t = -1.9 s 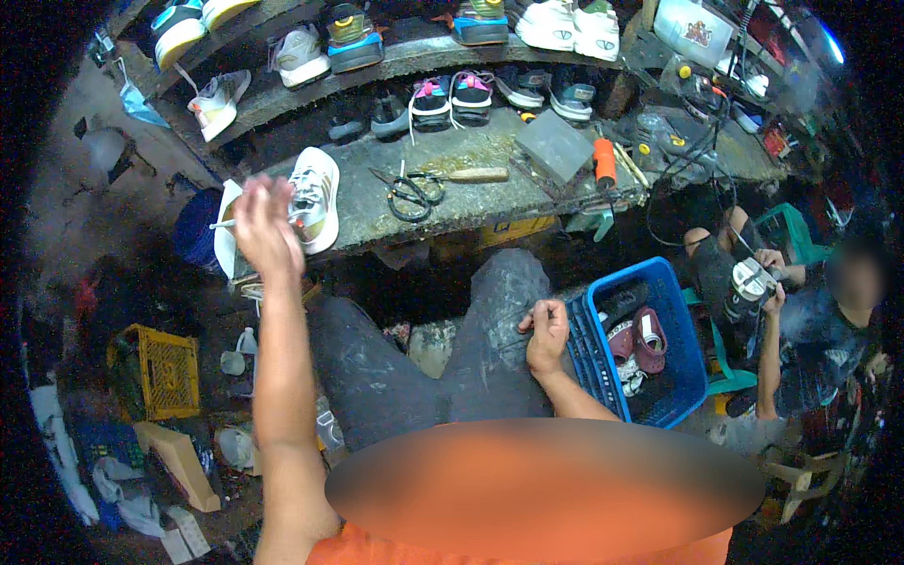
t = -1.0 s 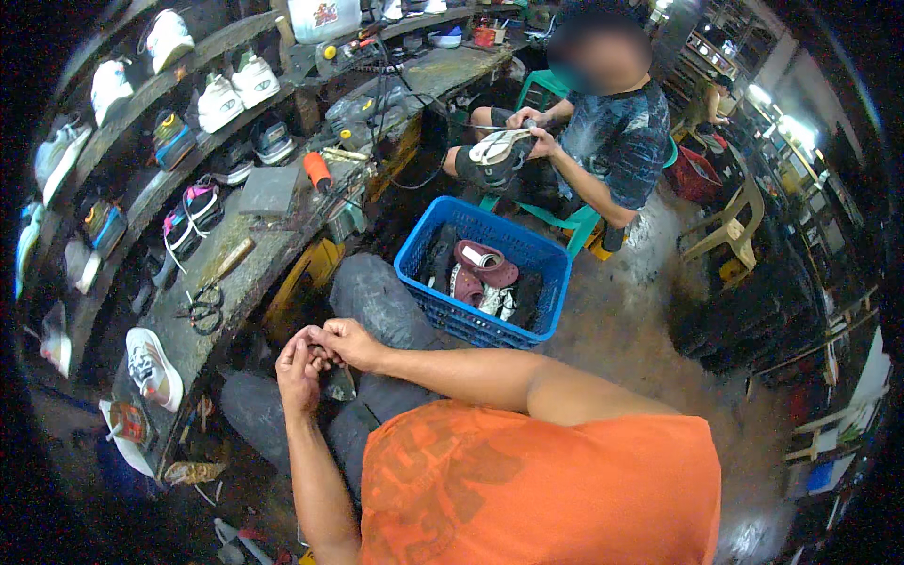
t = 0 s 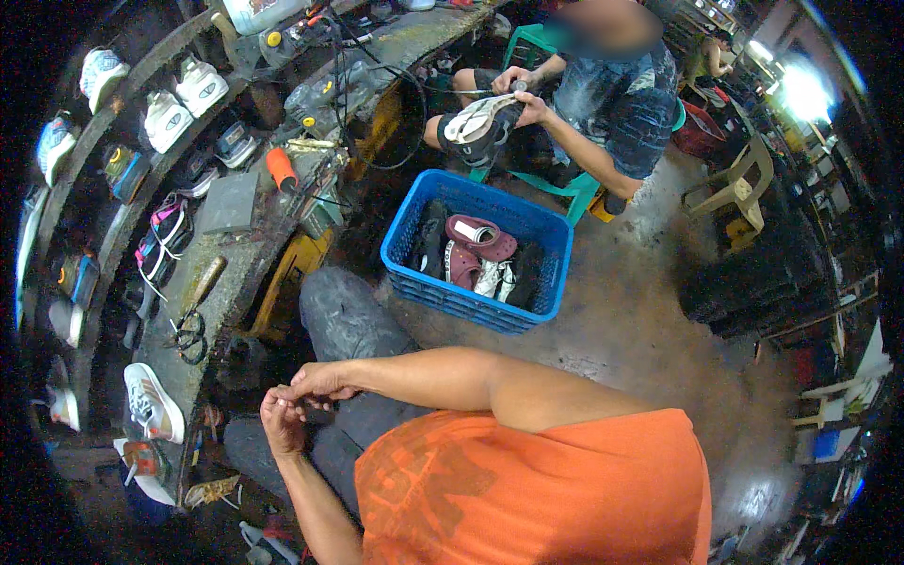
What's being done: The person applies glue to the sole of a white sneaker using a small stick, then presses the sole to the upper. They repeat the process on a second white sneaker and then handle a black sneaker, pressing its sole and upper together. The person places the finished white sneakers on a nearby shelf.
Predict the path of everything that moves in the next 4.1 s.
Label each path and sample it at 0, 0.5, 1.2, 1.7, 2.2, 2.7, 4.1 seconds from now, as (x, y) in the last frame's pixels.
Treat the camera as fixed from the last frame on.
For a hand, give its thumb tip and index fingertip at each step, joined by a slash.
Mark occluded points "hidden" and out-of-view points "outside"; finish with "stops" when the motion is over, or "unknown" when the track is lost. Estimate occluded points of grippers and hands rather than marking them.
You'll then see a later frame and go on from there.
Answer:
left hand: (281, 397)/(283, 394) (277, 380)/(286, 379) (283, 379)/(284, 381) (272, 388)/(281, 387) (269, 396)/(283, 400) (277, 392)/(290, 399) (175, 413)/(151, 421)
right hand: (276, 395)/(300, 404) (281, 345)/(291, 376) (287, 331)/(281, 356) (286, 336)/(276, 362) (287, 345)/(273, 366) (290, 336)/(274, 368) (299, 344)/(294, 360)

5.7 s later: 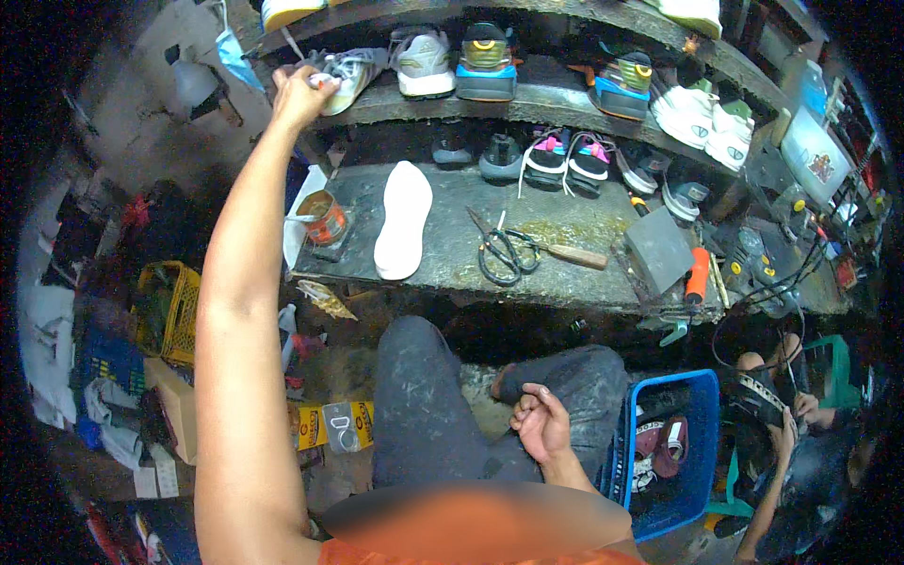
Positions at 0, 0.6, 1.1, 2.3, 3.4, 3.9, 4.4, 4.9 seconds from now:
white rubber sole: (404, 220) (404, 220) (404, 220) (404, 220) (396, 210) (329, 158) (368, 164) (368, 164)
white sneaker upper: hidden (338, 59) (314, 71) (315, 110) (317, 84) stops
white rubber sole: (324, 107) (324, 107) (324, 107) (433, 238) (395, 195) (334, 149) (360, 152) (360, 152)
left hand: (337, 86)/(314, 72) (330, 63)/(315, 56) (301, 76)/(286, 69) (289, 126)/(276, 107) (406, 247)/(385, 224) (355, 146)/(318, 131) (383, 245)/(378, 238) (457, 149)/(433, 131)
right hand: (543, 390)/(527, 387) (542, 388)/(525, 386) (508, 379)/(504, 376) (461, 301)/(472, 270) (432, 352)/(440, 322) (419, 347)/(422, 325) (563, 435)/(567, 424) (575, 438)/(583, 427)

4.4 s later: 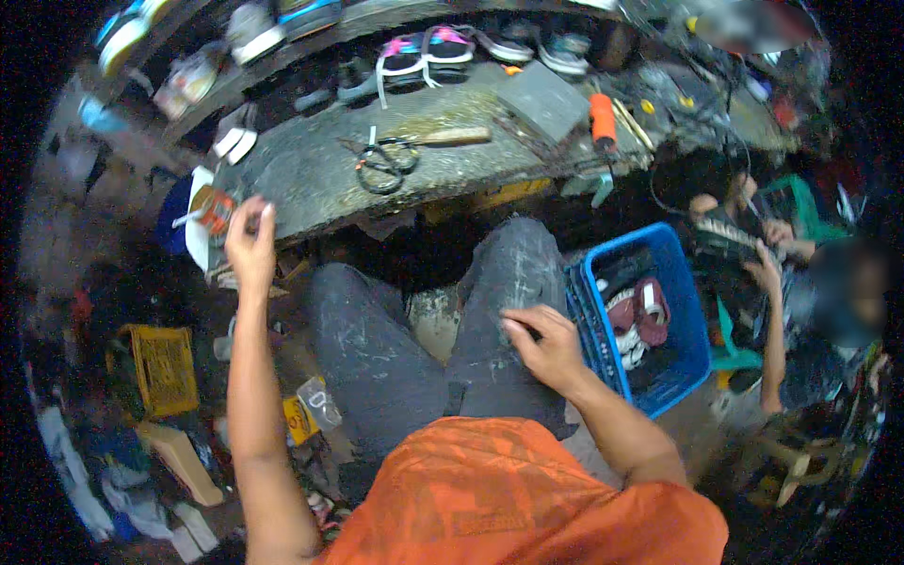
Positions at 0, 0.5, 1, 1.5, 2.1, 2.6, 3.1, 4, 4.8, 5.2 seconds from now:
dark green-black knit sneaker: (315, 93) (319, 91) (315, 241) (431, 346) (393, 342) (412, 348) (429, 348) (446, 347) (445, 338) (431, 327)
left hand: (269, 209)/(264, 205) (321, 95)/(294, 88) (342, 347)/(308, 337) (390, 345)/(332, 268) (400, 329)/(340, 248) (408, 306)/(392, 270) (437, 293)/(419, 266) (457, 289)/(449, 259) (452, 269)/(444, 261) (421, 249)/(423, 242)
right hand: (509, 328)/(509, 315) (530, 329)/(534, 314) (408, 331)/(418, 281) (445, 393)/(445, 333) (435, 341)/(430, 288) (449, 306)/(430, 275) (450, 289)/(450, 256) (484, 258)/(484, 254) (466, 244)/(464, 256) (461, 257)/(449, 254)

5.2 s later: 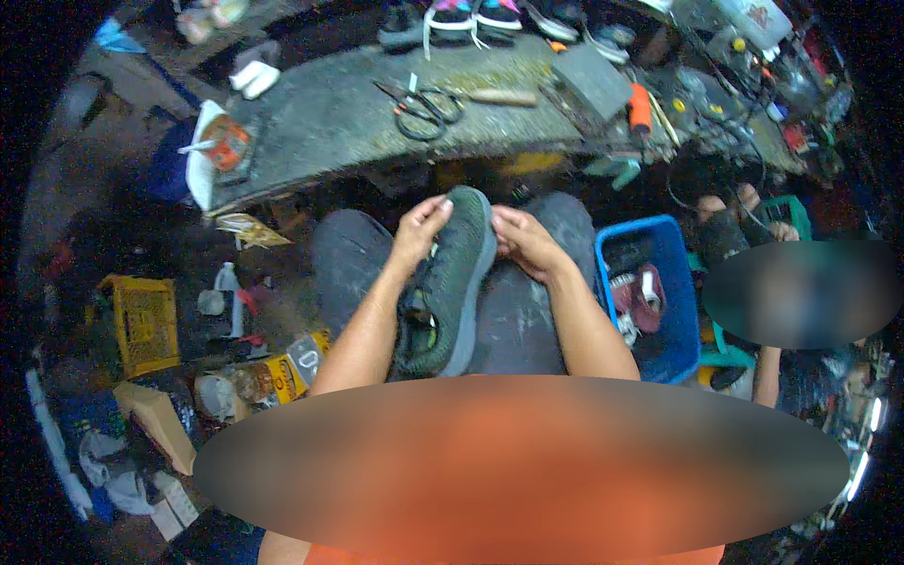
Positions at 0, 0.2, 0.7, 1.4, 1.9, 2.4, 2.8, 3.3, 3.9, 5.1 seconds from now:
dark green-black knit sneaker: (448, 285) (394, 219) (328, 110) stops
dark green-black knit sneaker: (401, 27) (401, 27) (401, 27) (399, 53) (487, 211) (483, 214) (503, 265) (448, 290) (448, 313) (455, 316)
left hand: (449, 203)/(448, 197) (380, 129)/(373, 121) (348, 81)/(330, 49) (394, 98)/(368, 65) (477, 308)/(449, 260) (483, 320)/(416, 251) (455, 335)/(425, 276) (330, 276)/(357, 246) (361, 271)/(396, 255) (382, 250)/(407, 242)
right hand: (491, 216)/(475, 213) (503, 206)/(483, 205) (491, 215)/(481, 212) (481, 213)/(470, 213) (494, 261)/(487, 230) (528, 252)/(499, 234) (595, 230)/(544, 205) (561, 229)/(518, 232) (461, 345)/(469, 318) (449, 332)/(462, 311)

